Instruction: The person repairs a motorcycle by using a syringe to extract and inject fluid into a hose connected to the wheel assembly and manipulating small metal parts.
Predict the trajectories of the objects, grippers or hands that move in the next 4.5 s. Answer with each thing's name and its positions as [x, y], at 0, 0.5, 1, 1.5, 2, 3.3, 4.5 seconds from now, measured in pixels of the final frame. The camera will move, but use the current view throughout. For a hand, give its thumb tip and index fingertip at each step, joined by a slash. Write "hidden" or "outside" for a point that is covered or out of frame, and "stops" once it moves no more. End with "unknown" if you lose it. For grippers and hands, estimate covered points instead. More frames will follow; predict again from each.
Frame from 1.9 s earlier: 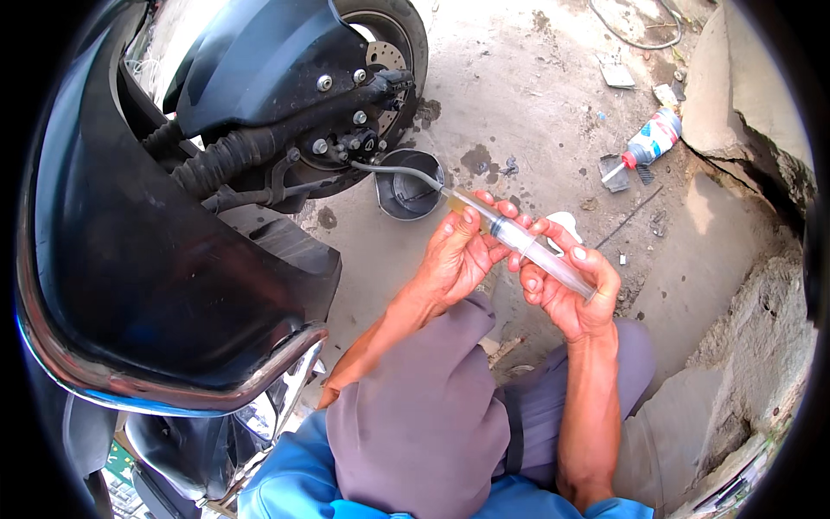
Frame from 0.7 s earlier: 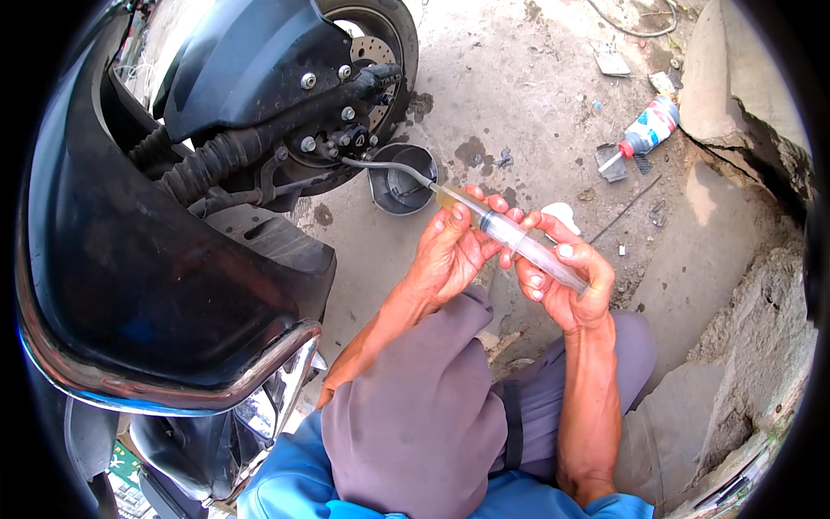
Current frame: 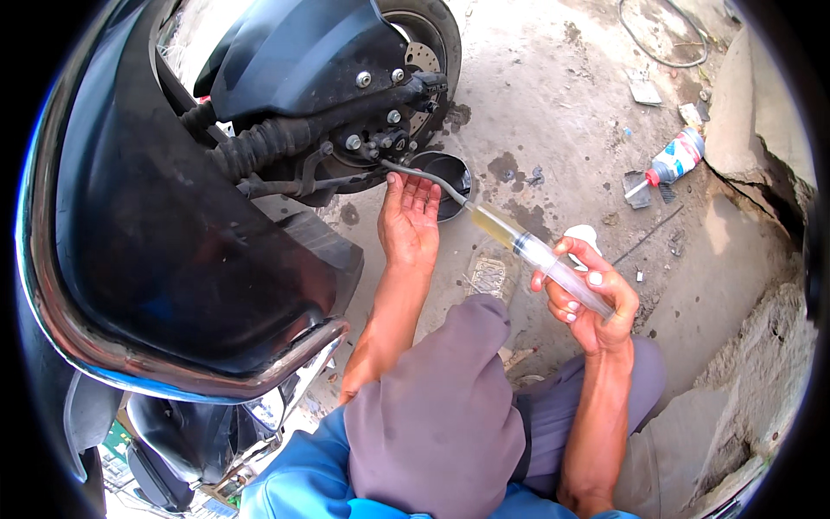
left hand: [391, 175]/[407, 172] [381, 162]/[393, 159] [479, 211]/[508, 230] [496, 219]/[522, 223] stops

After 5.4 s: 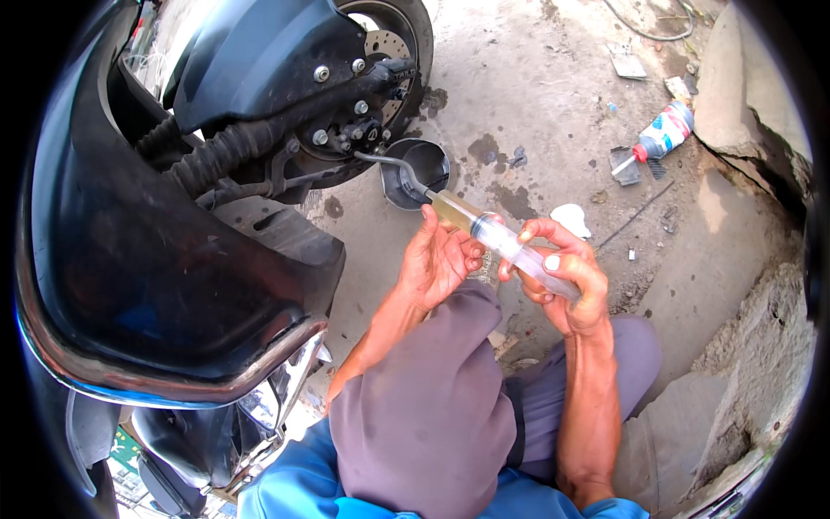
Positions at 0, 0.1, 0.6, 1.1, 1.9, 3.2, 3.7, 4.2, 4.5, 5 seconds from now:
left hand: [426, 203]/[477, 208] [423, 203]/[465, 210] [430, 192]/[445, 192] [396, 184]/[434, 183] [355, 149]/[363, 150] [458, 209]/[486, 209] [460, 208]/[489, 211] [459, 206]/[488, 210] [457, 206]/[489, 209] [348, 164]/[363, 163]

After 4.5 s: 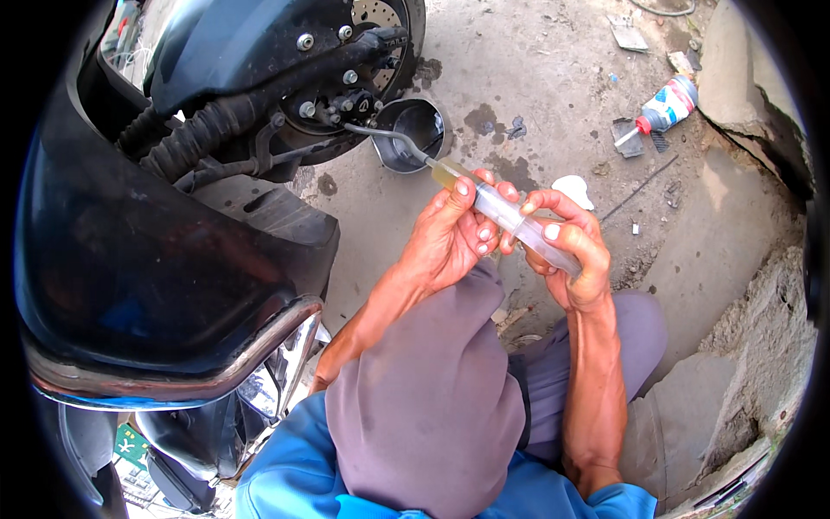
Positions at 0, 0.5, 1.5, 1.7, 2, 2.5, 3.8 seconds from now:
clear plastic syringe with grey hose: [503, 214] [503, 212] [521, 195] [516, 193] [534, 183] [531, 185] [518, 179]
left hand: [457, 177]/[491, 180] [341, 138]/[357, 136] [501, 179]/[513, 207] [495, 153]/[513, 182] [510, 141]/[534, 174] [499, 142]/[524, 173] [492, 142]/[512, 168]
right hand: [555, 228]/[528, 207] [560, 232]/[532, 208] [571, 203]/[548, 184] [561, 200]/[540, 184] [577, 177]/[554, 168] [568, 175]/[542, 166] [554, 167]/[531, 163]

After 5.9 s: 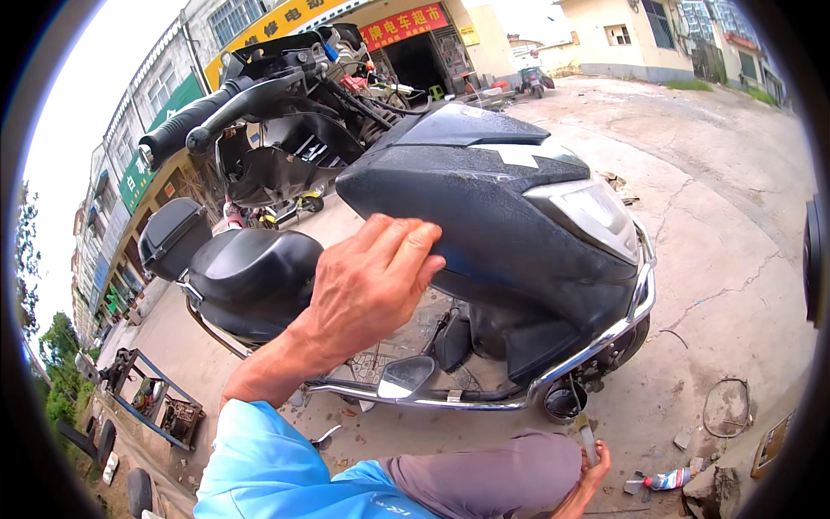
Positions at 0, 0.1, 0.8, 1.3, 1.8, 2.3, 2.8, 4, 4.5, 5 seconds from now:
clear plastic syringe with grey hose: [587, 441] [587, 438] [588, 434] [583, 441] [577, 443] [569, 441] [568, 446] [572, 444] stops
left hand: [433, 266]/[435, 236] [405, 145]/[387, 98] [345, 74]/[306, 55] [568, 385]/[562, 373] [590, 432]/[567, 442] [576, 418]/[573, 429] stops
right hand: [602, 449]/[597, 443] [602, 445]/[598, 440] [602, 439]/[598, 434] [599, 444]/[592, 440] [595, 451]/[591, 445] [580, 444]/[578, 440] [580, 448]/[578, 444] [587, 449]/[583, 446] [590, 444]/[585, 441] [590, 443]/[584, 441]

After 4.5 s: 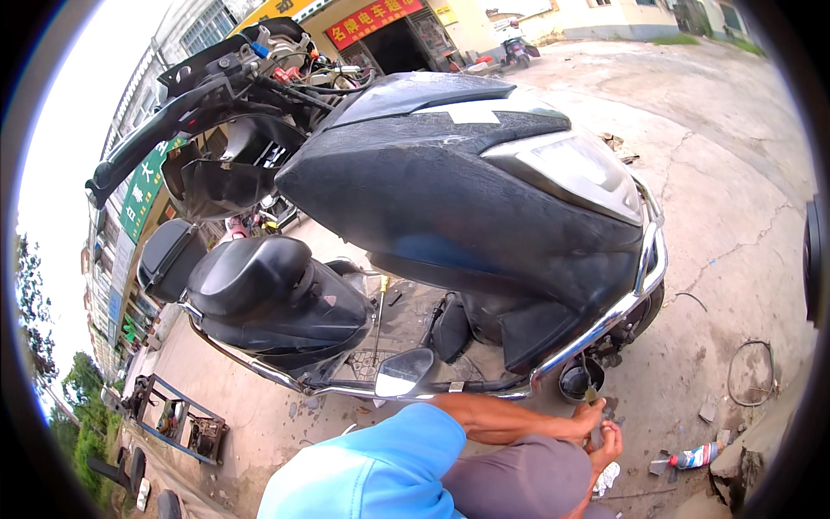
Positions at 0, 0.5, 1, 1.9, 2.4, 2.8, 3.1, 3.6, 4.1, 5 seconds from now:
clear plastic syringe with grey hose: [595, 422] [595, 422] [592, 422] [589, 424] [590, 422] [591, 423] [594, 424] [603, 429] [605, 431] [606, 436]

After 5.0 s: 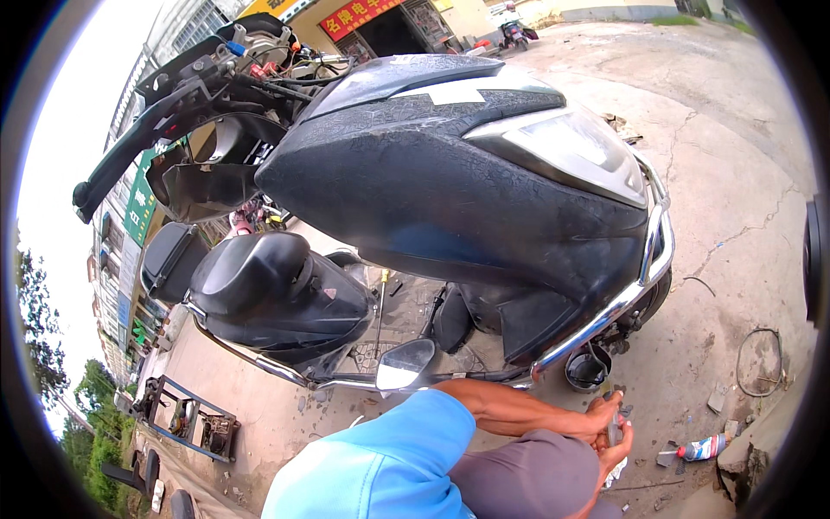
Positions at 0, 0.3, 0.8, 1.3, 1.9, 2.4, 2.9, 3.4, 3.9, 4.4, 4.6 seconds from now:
clear plastic syringe with grey hose: [613, 422] [615, 414] [618, 423] [606, 414] [603, 419] [602, 419] [611, 405] [620, 417] [618, 420] [626, 423] [631, 422]
left hand: [623, 391]/[618, 408] [621, 382]/[617, 402] [620, 390]/[616, 407] [619, 378]/[612, 395] [616, 388]/[609, 397] [614, 389]/[608, 398] [603, 384]/[600, 409] [440, 424]/[451, 424] [165, 303]/[168, 305] [148, 118]/[168, 84] [161, 114]/[181, 84]
right hand: [632, 423]/[618, 418] [635, 413]/[621, 408] [631, 419]/[617, 416] [627, 420]/[616, 421] [623, 421]/[612, 423] [622, 422]/[610, 424] [632, 416]/[619, 419] [641, 419]/[627, 425] [643, 418]/[634, 421] [647, 417]/[640, 422] [650, 414]/[644, 420]

